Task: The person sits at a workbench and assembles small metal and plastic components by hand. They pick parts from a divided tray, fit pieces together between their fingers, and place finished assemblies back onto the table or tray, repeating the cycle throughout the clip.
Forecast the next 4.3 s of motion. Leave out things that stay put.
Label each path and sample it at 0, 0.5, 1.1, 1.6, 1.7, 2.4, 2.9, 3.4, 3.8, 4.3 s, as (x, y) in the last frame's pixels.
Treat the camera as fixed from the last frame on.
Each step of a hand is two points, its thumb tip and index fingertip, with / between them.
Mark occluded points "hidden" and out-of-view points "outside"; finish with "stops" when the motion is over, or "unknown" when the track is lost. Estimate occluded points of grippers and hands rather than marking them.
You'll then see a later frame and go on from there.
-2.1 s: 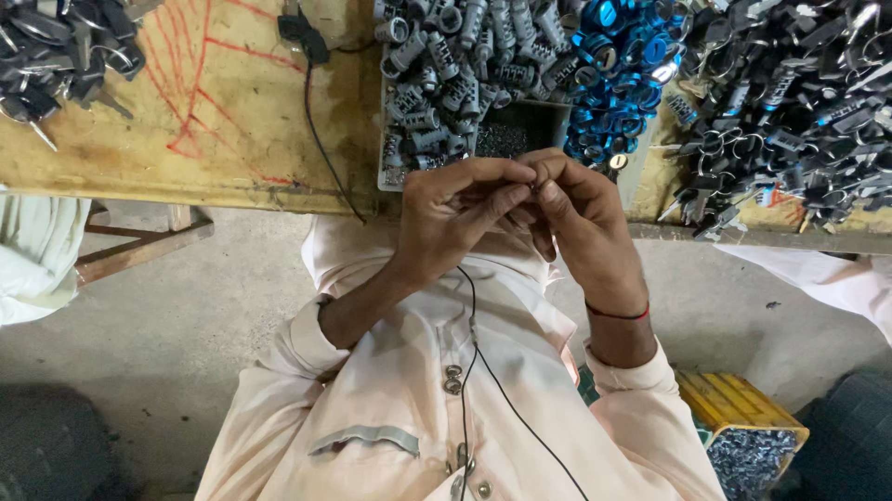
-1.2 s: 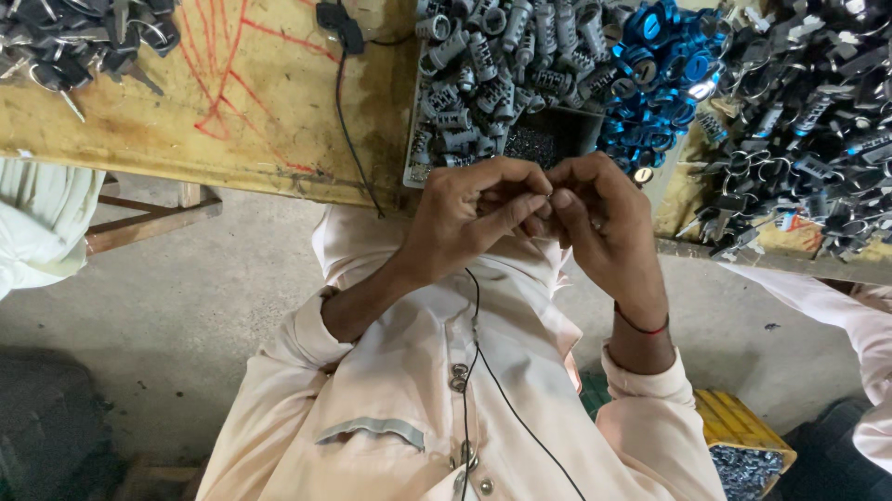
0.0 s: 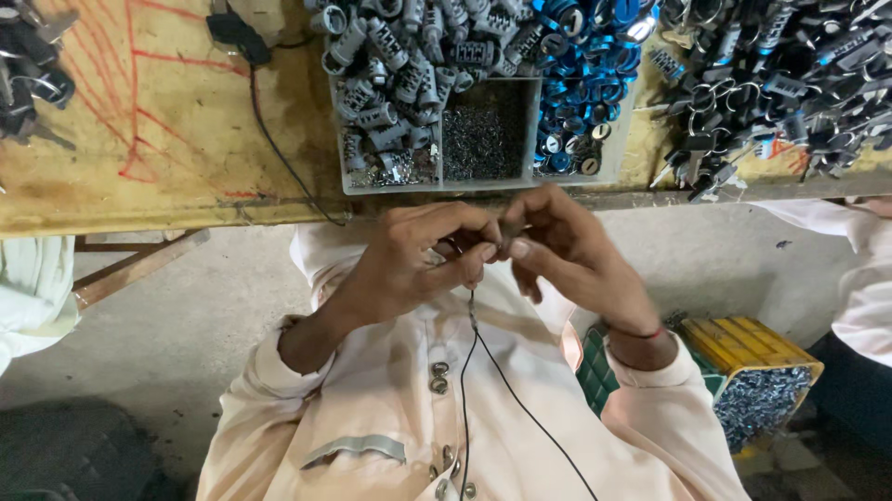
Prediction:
small metal lock shutter: (499, 249) hidden hidden hidden hidden (526, 196) (511, 214) (523, 214) (511, 240) (506, 197)
left hand: (488, 251)/(493, 235) (503, 206)/(503, 195) (503, 216)/(500, 202) (504, 217)/(502, 201) (503, 217)/(500, 202) (513, 201)/(521, 188) (494, 218)/(502, 203) (505, 219)/(511, 205) (504, 250)/(512, 240) (495, 199)/(504, 194)
right hand: (510, 241)/(509, 215) (570, 160)/(594, 158) (592, 159)/(613, 157) (596, 146)/(620, 143) (585, 158)/(604, 156) (531, 199)/(544, 193) (517, 216)/(530, 206) (531, 213)/(541, 206) (512, 241)/(531, 220) (529, 78)/(538, 56)

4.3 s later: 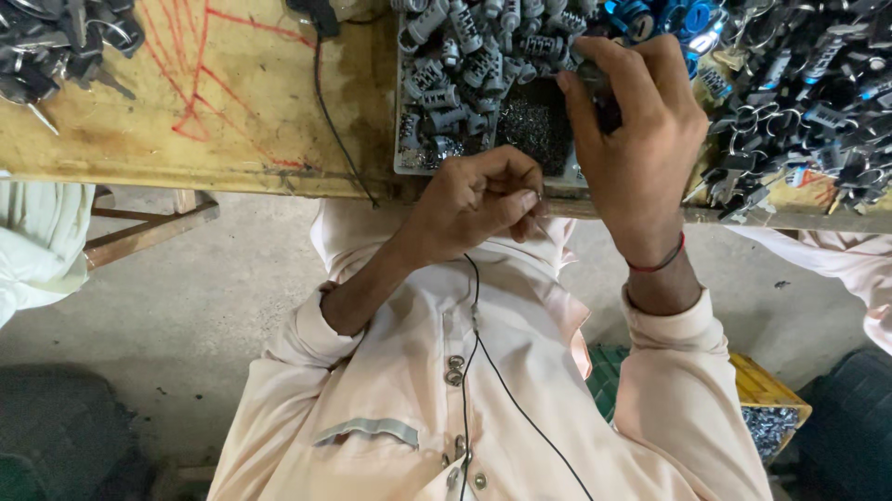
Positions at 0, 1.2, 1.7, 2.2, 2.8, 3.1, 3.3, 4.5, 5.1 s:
grey lock cylinder: (591, 72) (566, 186) (549, 203) (549, 200) hidden hidden hidden hidden hidden
blue lock cap: hidden hidden hidden hidden hidden (660, 134) (645, 185) hidden (559, 234)
left hand: (528, 199)/(535, 195) (536, 211)/(545, 200) (528, 207)/(525, 204) (544, 208)/(540, 191) (557, 225)/(562, 207) (551, 225)/(556, 209) (557, 225)/(559, 212) (528, 249)/(560, 218) (553, 238)/(566, 216)
right hand: (578, 83)/(593, 61) (560, 194)/(564, 161) (575, 196)/(557, 186) (572, 209)/(562, 185) (655, 162)/(662, 154) (659, 152)/(666, 144) (645, 184)/(644, 161) (564, 241)/(576, 216) (706, 140)/(712, 125)

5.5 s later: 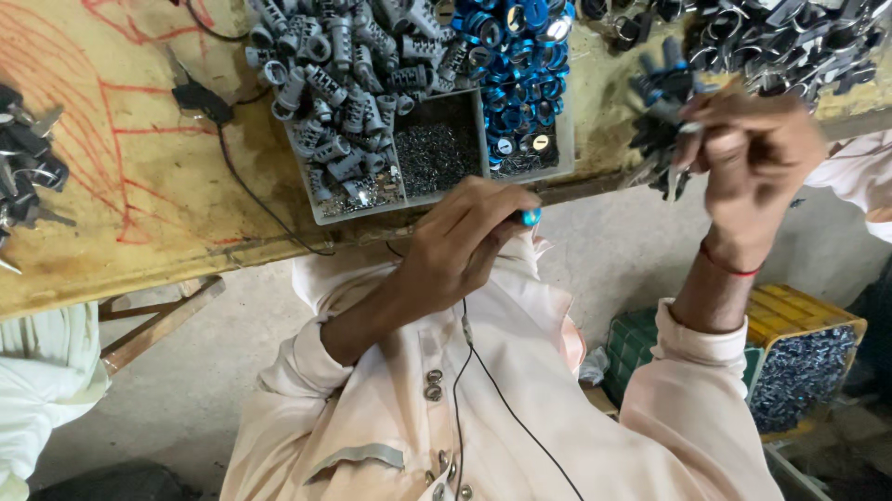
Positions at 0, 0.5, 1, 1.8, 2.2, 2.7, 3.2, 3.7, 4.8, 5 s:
bunch of keys with lock cylinders: (666, 125) (594, 201) (741, 161) (661, 101) stops
blue lock cap: (530, 217) (558, 184) (828, 123) hidden hidden hidden hidden hidden hidden hidden
left hand: (519, 223)/(529, 198) (537, 194)/(554, 160) (576, 233)/(568, 147) (442, 185)/(442, 177) (411, 189)/(411, 185) (413, 203)/(416, 186) (412, 205)/(413, 170) (403, 192)/(404, 166) (479, 197)/(475, 178) (491, 215)/(492, 199)
right hand: (730, 119)/(717, 110) (583, 179)/(597, 133) (780, 139)/(859, 45) (488, 167)/(492, 155) (483, 162)/(486, 147) (489, 156)/(492, 146) (488, 143)/(484, 139) (501, 130)/(495, 124) (507, 180)/(508, 175) (505, 198)/(512, 154)

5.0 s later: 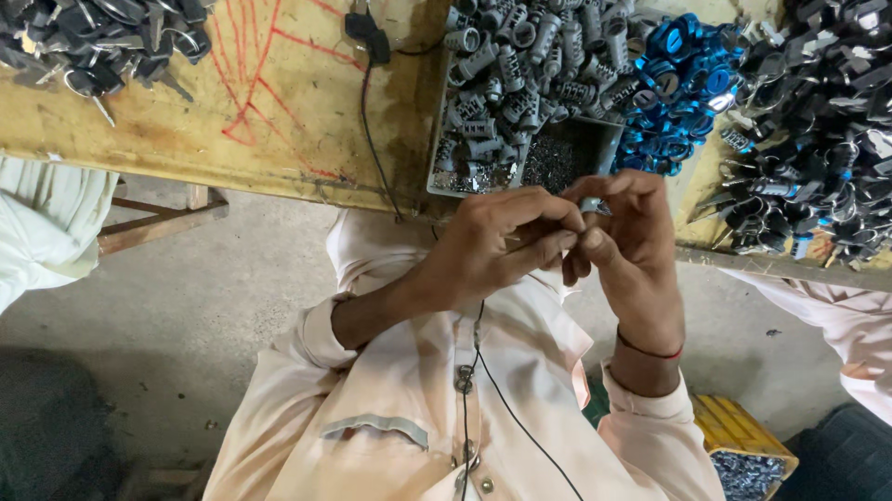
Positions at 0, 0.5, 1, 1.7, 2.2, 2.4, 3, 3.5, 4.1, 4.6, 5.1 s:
small metal lock shutter: (580, 234) (580, 216) (571, 224) (562, 228) (563, 228) (562, 226) (571, 234) (570, 247) (563, 227) (557, 219) (568, 229)
left hand: (565, 242)/(571, 228) (570, 220)/(575, 209) (561, 227)/(564, 216) (553, 229)/(558, 218) (554, 230)/(559, 218) (552, 228)/(557, 217) (562, 237)/(564, 228) (560, 247)/(567, 240) (556, 228)/(561, 224) (547, 221)/(552, 217) (558, 231)/(562, 228)
right hand: (583, 232)/(605, 194) (636, 204)/(645, 202) (670, 181)/(688, 166) (627, 198)/(654, 206) (629, 207)/(645, 204) (628, 206)/(641, 203) (574, 247)/(589, 235) (573, 259)/(587, 247) (576, 230)/(578, 227) (607, 165)/(610, 149) (633, 55)/(649, 37)

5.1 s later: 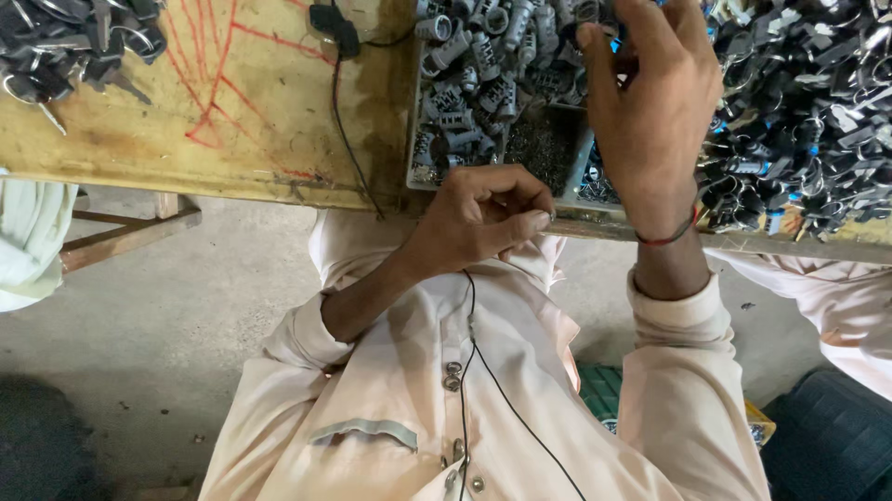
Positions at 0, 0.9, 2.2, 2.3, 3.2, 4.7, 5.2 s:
bunch of keys with lock cylinders: (750, 178) (750, 178) (750, 178) (750, 178) (750, 178) (725, 165) (720, 169)
grey lock cylinder: (602, 25) (556, 227) hidden hidden (557, 232) (531, 225) (533, 220)
blue lock cap: hidden hidden (620, 160) (627, 155) (573, 237) (544, 233) (546, 227)
left hand: (540, 220)/(544, 217) (543, 233)/(534, 237) (547, 250)/(554, 240) (545, 253)/(551, 242) (538, 256)/(543, 244) (534, 238)/(552, 216) (538, 245)/(554, 212)
right hand: (605, 39)/(620, 20) (587, 232)/(559, 207) (616, 167)/(626, 152) (624, 160)/(633, 158) (582, 241)/(581, 219) (695, 189)/(696, 164) (714, 173)/(725, 167)

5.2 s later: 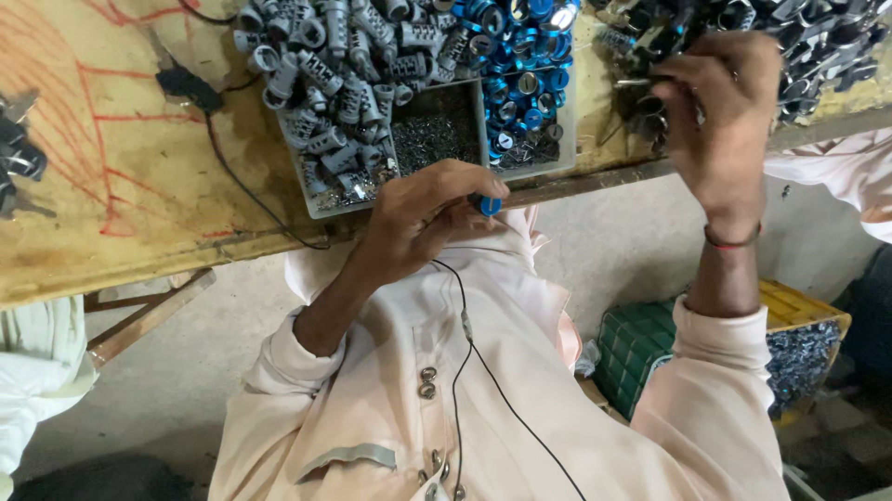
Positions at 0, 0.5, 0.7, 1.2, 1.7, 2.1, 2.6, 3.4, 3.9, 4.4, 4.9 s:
bunch of keys with lock cylinders: (662, 84) (642, 188) (625, 184) (592, 186) (580, 202) (570, 212) (573, 210) (654, 213) (647, 106) stops
grey lock cylinder: (474, 202) (556, 198) (563, 215) (552, 262) (559, 259) (543, 257) (521, 254) hidden hidden hidden hidden
blue lock cap: (489, 205) (572, 198) (582, 218) (569, 267) (574, 261) (559, 260) (538, 258) (709, 204) hidden hidden hidden
left hand: (489, 224)/(490, 188) (565, 217)/(577, 179) (573, 232)/(595, 194) (557, 271)/(572, 257) (561, 272)/(546, 228) (554, 279)/(577, 255) (529, 270)/(538, 239) (529, 256)/(523, 177) (385, 195)/(393, 175) (401, 186)/(405, 160) (393, 191)/(395, 175)
right hand: (659, 89)/(667, 80) (724, 181)/(719, 181) (629, 232)/(625, 198) (576, 280)/(569, 247) (563, 282)/(590, 238) (593, 255)/(614, 239) (606, 227)/(628, 188) (702, 179)/(699, 168) (517, 141)/(512, 120) (469, 152)/(480, 136) (475, 138)/(480, 124)

